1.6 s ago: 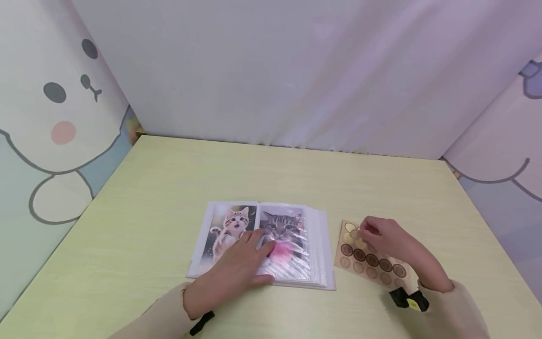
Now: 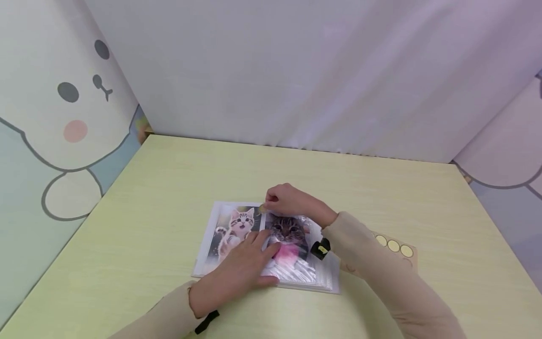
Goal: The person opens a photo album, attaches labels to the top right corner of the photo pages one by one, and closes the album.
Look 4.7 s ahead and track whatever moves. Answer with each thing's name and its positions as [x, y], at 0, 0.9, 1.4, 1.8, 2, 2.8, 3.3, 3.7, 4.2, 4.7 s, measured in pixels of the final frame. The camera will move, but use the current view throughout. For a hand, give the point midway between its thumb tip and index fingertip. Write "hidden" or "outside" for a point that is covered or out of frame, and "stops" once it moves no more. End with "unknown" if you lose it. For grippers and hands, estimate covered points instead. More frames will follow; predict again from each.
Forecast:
right hand: [266, 210] [257, 212] [257, 211] [258, 212] [258, 212] [257, 216] [253, 218] [251, 218] [259, 208] [296, 198]

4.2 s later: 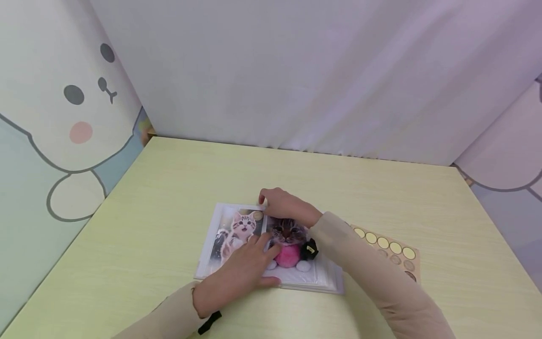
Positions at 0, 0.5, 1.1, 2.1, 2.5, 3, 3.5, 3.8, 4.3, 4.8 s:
right hand: [261, 210] [298, 200] [369, 231] [394, 261] [393, 262] [392, 261] [392, 259] [391, 257] stops

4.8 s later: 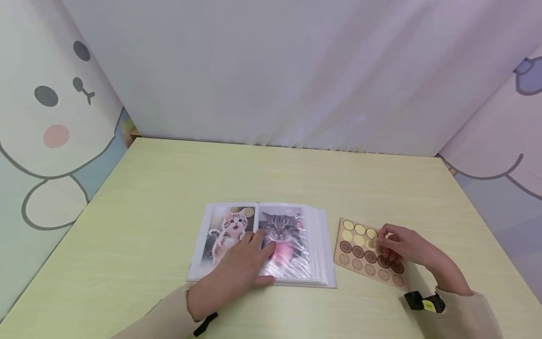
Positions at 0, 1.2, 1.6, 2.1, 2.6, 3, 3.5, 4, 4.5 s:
round gold sticker: [373, 243] [307, 210] [297, 213] stops
right hand: [382, 246] [311, 211] [301, 212] [300, 213] stops

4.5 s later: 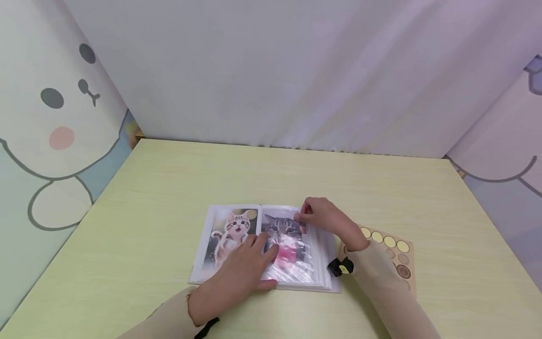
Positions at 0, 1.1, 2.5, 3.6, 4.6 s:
left hand: [277, 270] [277, 269] [309, 275] [304, 269] [240, 255]
right hand: [302, 219] [318, 251] [318, 258] stops

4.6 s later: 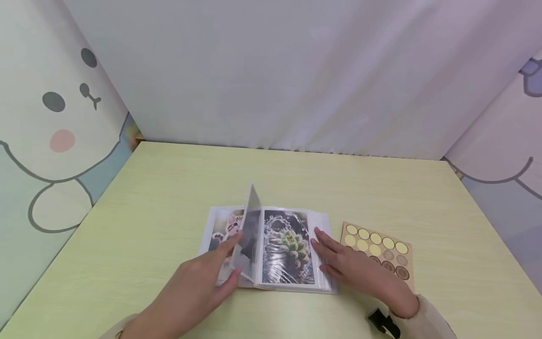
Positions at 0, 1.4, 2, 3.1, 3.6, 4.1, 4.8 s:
round gold sticker: [375, 250] [375, 250] [375, 250] [375, 250] [390, 250] [389, 249] [386, 246]
left hand: [239, 255] [225, 262] [281, 272] stops
right hand: [319, 258] [318, 257] [318, 258] [397, 249] [391, 255] stops

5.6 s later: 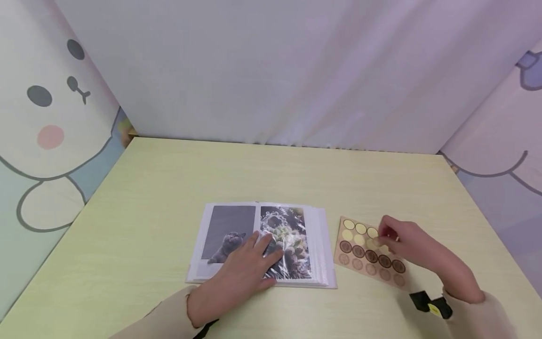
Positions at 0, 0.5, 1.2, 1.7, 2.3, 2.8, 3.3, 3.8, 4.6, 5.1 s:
round gold sticker: [378, 242] [323, 217] [268, 213] [249, 213] stops
right hand: [382, 243] [324, 218] [267, 212] [247, 213] [245, 214] [245, 214] [245, 212] [245, 212] [244, 216] [244, 217]

